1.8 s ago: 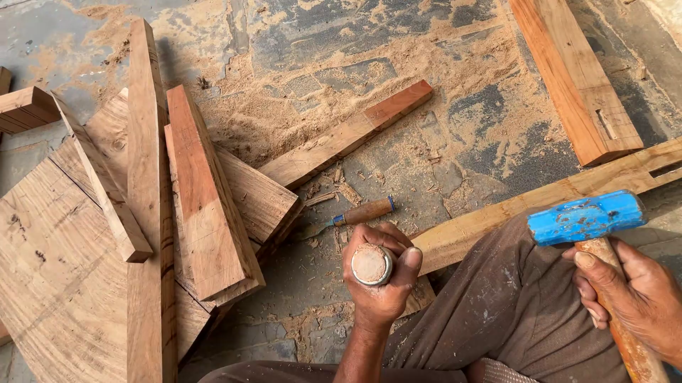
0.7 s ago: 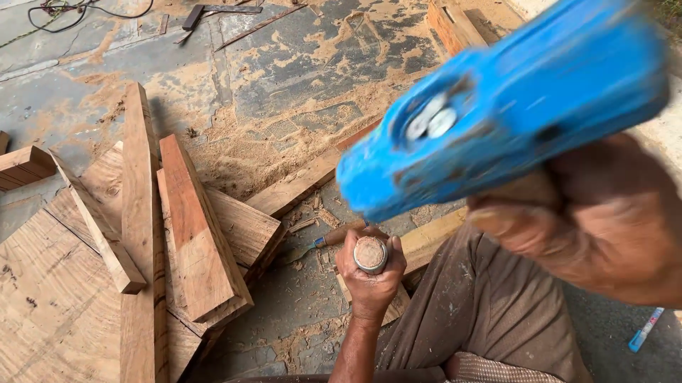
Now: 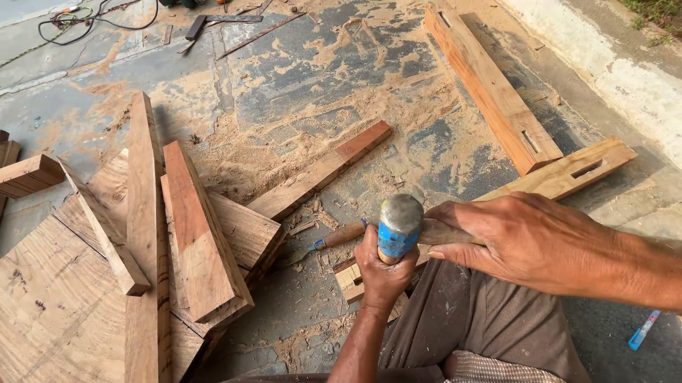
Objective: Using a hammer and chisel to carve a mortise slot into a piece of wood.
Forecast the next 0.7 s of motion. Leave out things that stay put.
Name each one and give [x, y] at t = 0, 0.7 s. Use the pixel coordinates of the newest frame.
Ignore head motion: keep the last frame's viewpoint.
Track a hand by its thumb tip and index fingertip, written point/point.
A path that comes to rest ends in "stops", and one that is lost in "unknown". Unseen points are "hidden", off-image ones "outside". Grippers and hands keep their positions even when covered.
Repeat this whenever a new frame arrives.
blue-headed hammer with wooden handle: [418, 229] [543, 217]
wooden-handled chisel with metal ring: [388, 259] [440, 223]
left hand: [412, 241]/[394, 242] [470, 228]/[434, 206]
right hand: [457, 263]/[469, 238] [543, 236]/[537, 243]

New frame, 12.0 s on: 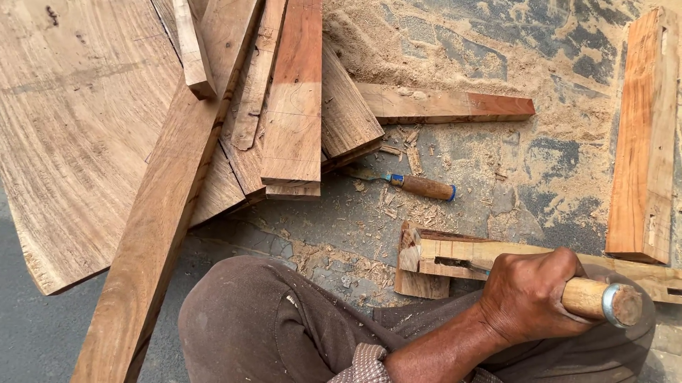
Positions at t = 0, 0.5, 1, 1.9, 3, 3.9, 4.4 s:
blue-headed hammer with wooden handle: hidden hidden hidden [605, 361] outside [524, 304] [512, 285]
wooden-handled chisel with metal ring: [570, 295] [565, 296] [503, 275] [498, 290] [506, 252] [420, 174] [360, 231]
left hand: [611, 311]/[561, 289] [606, 308]/[563, 285] [565, 279]/[532, 270] [583, 336]/[565, 276] [584, 280]/[549, 278] [474, 202]/[418, 176] [431, 207]/[391, 192]

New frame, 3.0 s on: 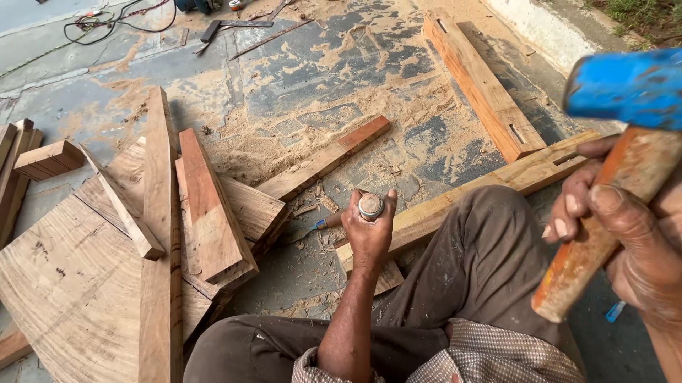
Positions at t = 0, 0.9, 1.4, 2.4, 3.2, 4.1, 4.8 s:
blue-headed hammer with wooden handle: [634, 154] [426, 233] [427, 227] [427, 224] [430, 225] [437, 227] [420, 247]
wooden-handled chisel with metal ring: [370, 209] [317, 195] [320, 264] stops
wide chisel with blue-ringed handle: [322, 224] [322, 224] [322, 224] [319, 155] [321, 170] [294, 151] [273, 122]
left hand: [394, 194]/[381, 207] [339, 194]/[309, 202] [344, 213]/[319, 222] [335, 139]/[313, 133] [328, 126]/[319, 132] [240, 123]/[256, 139] [204, 97]/[212, 129]
right hand: [569, 198]/[558, 190] [425, 262]/[427, 269] [432, 240]/[412, 252] [422, 238]/[407, 249] [423, 245]/[412, 251] [413, 261]/[428, 232] [304, 278]/[308, 243]

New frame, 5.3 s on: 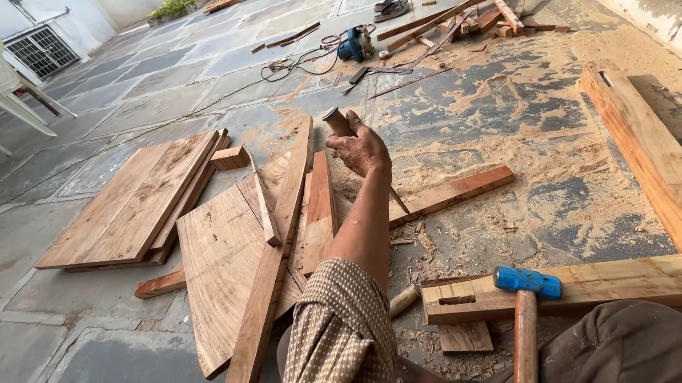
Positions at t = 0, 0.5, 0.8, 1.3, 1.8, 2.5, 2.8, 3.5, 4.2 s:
blue-headed hammer with wooden handle: [526, 306] [526, 306] [526, 306] [524, 292] [534, 292] [534, 297] [551, 285] [526, 275] [516, 279]
wide chisel with blue-ringed handle: [365, 160] [384, 147] [416, 157] [434, 201] [419, 213] [487, 206] [486, 208] [466, 219] [426, 196]
left hand: [349, 112]/[337, 133] [351, 103]/[353, 120] [379, 103]/[388, 114] [457, 162]/[422, 165] [415, 162]/[404, 174] [525, 164]/[504, 167] [520, 190]/[502, 191] [482, 232]/[468, 211] [445, 175]/[439, 178]

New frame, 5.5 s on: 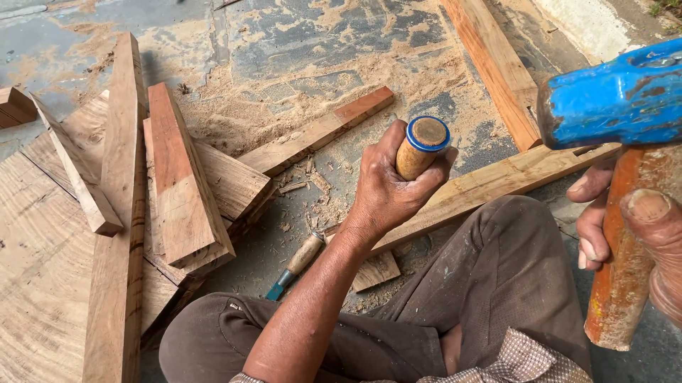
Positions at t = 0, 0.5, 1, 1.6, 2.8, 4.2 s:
blue-headed hammer with wooden handle: [639, 154] [644, 156] [627, 137] [626, 157] [552, 162] [602, 162]
wide chisel with blue-ringed handle: [413, 160] [432, 162] [437, 165] [409, 163] [433, 175] [431, 171]
left hand: [454, 161]/[429, 155] [466, 165]/[441, 155] [469, 169]/[447, 153] [447, 165]/[422, 157] [459, 184]/[439, 158] [464, 175]/[440, 160]
right hand: [632, 188]/[588, 195] [635, 188]/[593, 187] [608, 166]/[602, 110] [603, 184]/[565, 177] [545, 191]/[541, 151] [583, 187]/[569, 147]

